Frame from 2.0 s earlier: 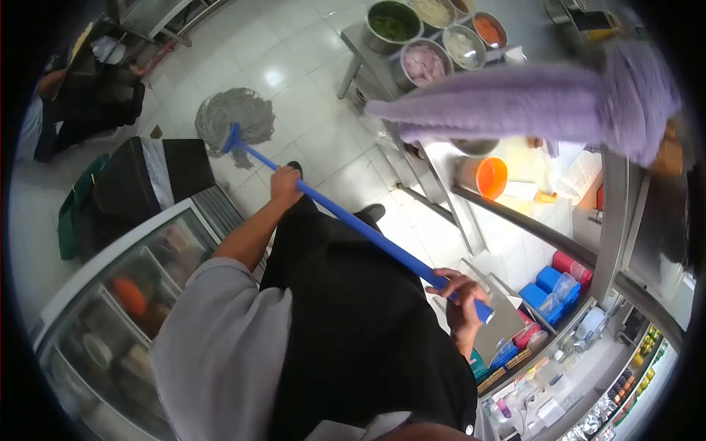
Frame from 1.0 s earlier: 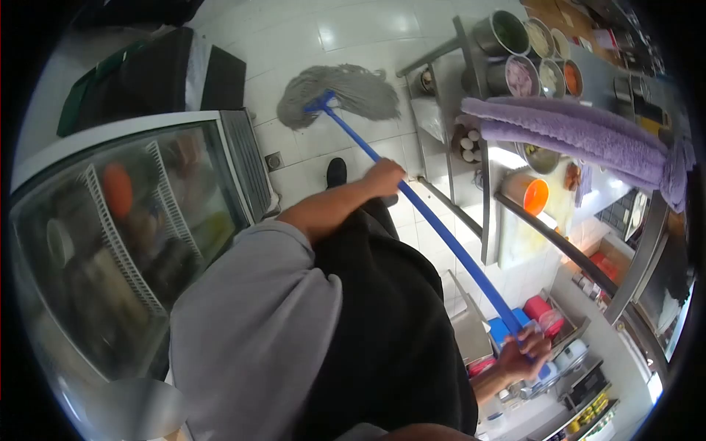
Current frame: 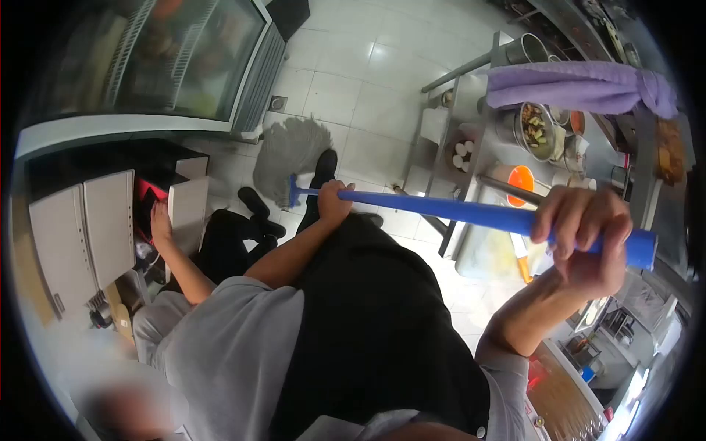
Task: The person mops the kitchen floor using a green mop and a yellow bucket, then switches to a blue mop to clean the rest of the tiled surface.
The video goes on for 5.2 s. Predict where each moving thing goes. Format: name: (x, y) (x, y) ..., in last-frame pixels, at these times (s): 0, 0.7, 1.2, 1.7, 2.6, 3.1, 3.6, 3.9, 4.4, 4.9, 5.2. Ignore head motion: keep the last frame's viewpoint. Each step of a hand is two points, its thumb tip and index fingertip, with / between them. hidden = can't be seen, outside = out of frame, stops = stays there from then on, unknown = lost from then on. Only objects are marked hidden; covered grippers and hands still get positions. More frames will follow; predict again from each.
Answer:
blue-handled string mop: (414, 204) (425, 142) (357, 245) (441, 345) (355, 269) (360, 303) (451, 377) (468, 375) (417, 365) (364, 380) (330, 374)
left hand: (357, 184)/(347, 192) (402, 121)/(401, 114) (326, 202)/(315, 205) (422, 298)/(416, 294) (348, 234)/(344, 232) (315, 239)/(307, 241) (433, 336)/(431, 333) (460, 341)/(461, 337) (414, 336)/(407, 332) (357, 341)/(351, 340) (295, 331)/(288, 328)
right hand: (636, 241)/(594, 250) (594, 306)/(560, 305) (489, 355)/(466, 344) outside (482, 393)/(463, 395) (431, 379)/(420, 376) outside outside outside outside (372, 435)/(371, 428)

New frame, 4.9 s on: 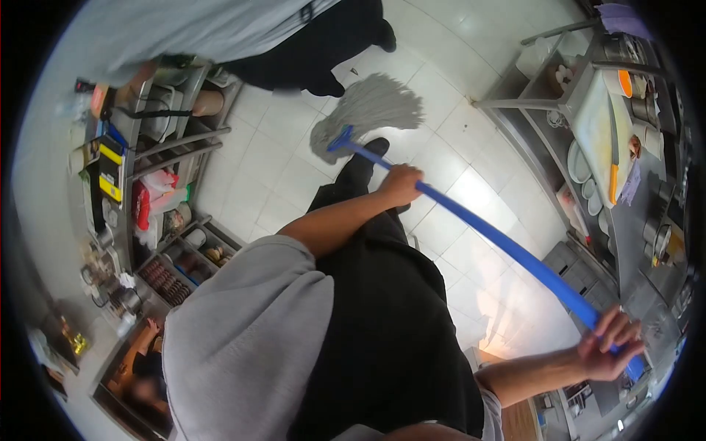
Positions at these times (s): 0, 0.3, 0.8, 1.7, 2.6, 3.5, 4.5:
blue-handled string mop: (458, 211) (373, 215) (399, 263) (261, 170) (284, 192) (247, 241) (469, 132)
left hand: (425, 187)/(415, 184) (321, 171)/(314, 163) (386, 233)/(383, 229) (283, 158)/(280, 151) (301, 183)/(293, 187) (265, 231)/(264, 231) (455, 136)/(453, 134)
right hand: (642, 347)/(618, 346) (480, 322)/(464, 313) (510, 412)/(491, 401) (335, 356)/(337, 354) (370, 146)/(366, 163) (228, 198)/(240, 218) unknown

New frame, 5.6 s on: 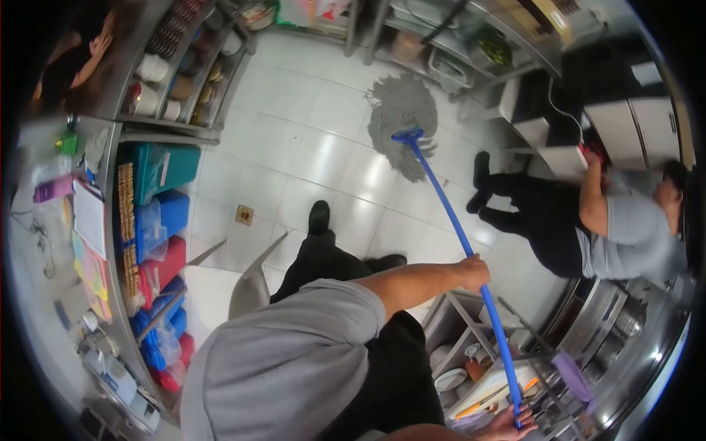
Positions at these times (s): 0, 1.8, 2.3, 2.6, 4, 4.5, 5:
blue-handled string mop: (468, 249) (450, 347) (336, 244) (177, 147) outside (405, 393) (399, 417)
left hand: (475, 293)/(474, 284) (464, 351)/(461, 342) (338, 195)/(333, 182) (224, 242)/(220, 243) (418, 329)/(425, 323) (388, 325)/(394, 317) (388, 356)/(390, 350)
right hand: (542, 420)/(529, 422) outside (458, 428)/(444, 405) (241, 124)/(248, 143) outside outside outside

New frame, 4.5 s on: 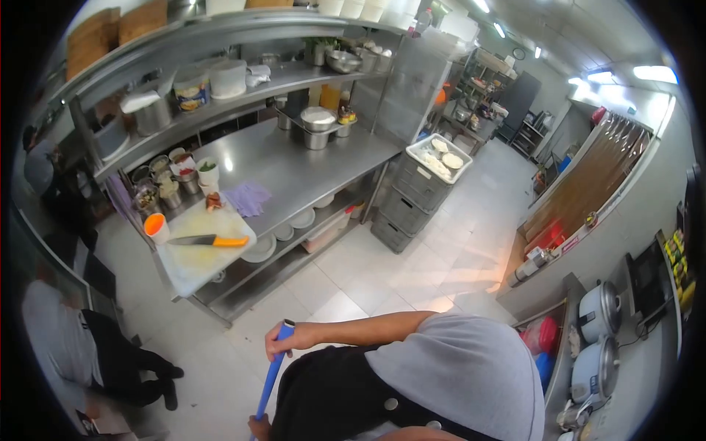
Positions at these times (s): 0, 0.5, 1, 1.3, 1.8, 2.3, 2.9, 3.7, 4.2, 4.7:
blue-handled string mop: (268, 386) (290, 349) (279, 354) (217, 413) outside (178, 408) outside outside (159, 406) (134, 392)
white plastic chair: (415, 429) (415, 429) (415, 429) (415, 429) (415, 429) (415, 429) (415, 429) (415, 429) (415, 429) outside
left hand: (268, 413)/(261, 416) (282, 382)/(278, 388) (280, 379)/(278, 388) (239, 427)/(239, 432) outside (194, 382)/(196, 386) outside outside outside outside
right hand: (269, 348)/(277, 357) (299, 283)/(308, 297) (279, 279)/(292, 298) (164, 376)/(177, 390) (199, 430)/(198, 432) (62, 309)/(79, 324) unknown

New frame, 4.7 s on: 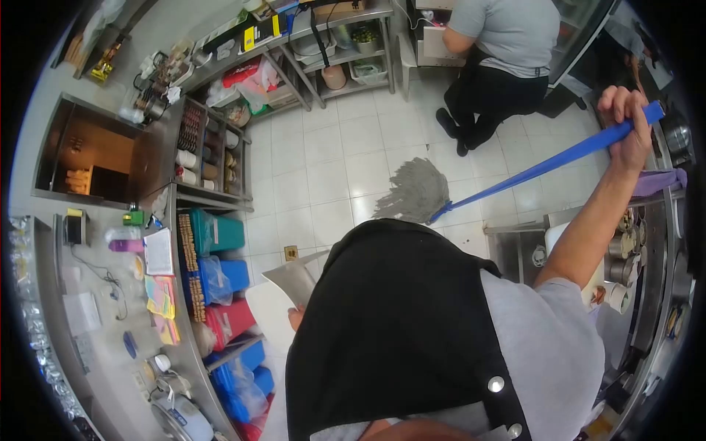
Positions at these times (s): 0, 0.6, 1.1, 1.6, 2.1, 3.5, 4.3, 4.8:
blue-handled string mop: (529, 173) (544, 174) (572, 165) (516, 148) (479, 165) (438, 244) (261, 284) (279, 345)
white plastic chair: (282, 298) (288, 268) (308, 208) (344, 124) (367, 99) stops
left hand: (298, 302)/(298, 311) (282, 240)/(281, 250) (324, 178)/(315, 185) (393, 86)/(384, 91) (486, 201)/(482, 199) (444, 243)/(438, 242) (275, 273)/(274, 274) (298, 356)/(293, 358)
right hand: (635, 97)/(630, 120) (660, 140)/(651, 155) (673, 168)/(663, 180) (658, 155)/(647, 178) (626, 91)/(612, 121) (636, 243)/(615, 263) (267, 253)/(279, 269) (239, 316)/(249, 323)

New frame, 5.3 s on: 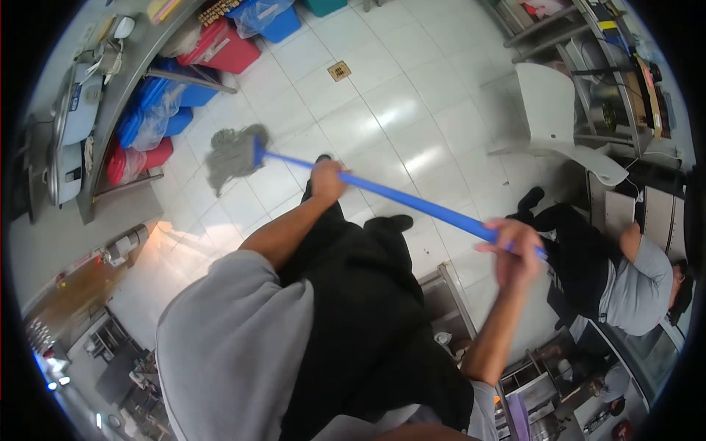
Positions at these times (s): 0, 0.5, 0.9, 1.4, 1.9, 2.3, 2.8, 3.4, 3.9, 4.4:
blue-handled string mop: (375, 187) (508, 203) (344, 222) (241, 228) (442, 268) (481, 257) (362, 320) (339, 350) (325, 327) (298, 361)
left hand: (351, 173)/(339, 175) (500, 194)/(496, 186) (364, 217)/(355, 210) (243, 227)/(231, 218) (440, 236)/(434, 236) (477, 227)/(484, 217) (368, 273)/(372, 268) (348, 302)/(351, 300) (344, 260)/(352, 257) (302, 334)/(305, 332)
right hand: (530, 234)/(509, 242) (638, 397)/(618, 397) (598, 381)/(570, 388) (262, 226)/(265, 237) (587, 400)/(566, 388) (456, 390)/(448, 386) outside outside (281, 429)/(273, 418) outside/(220, 440)

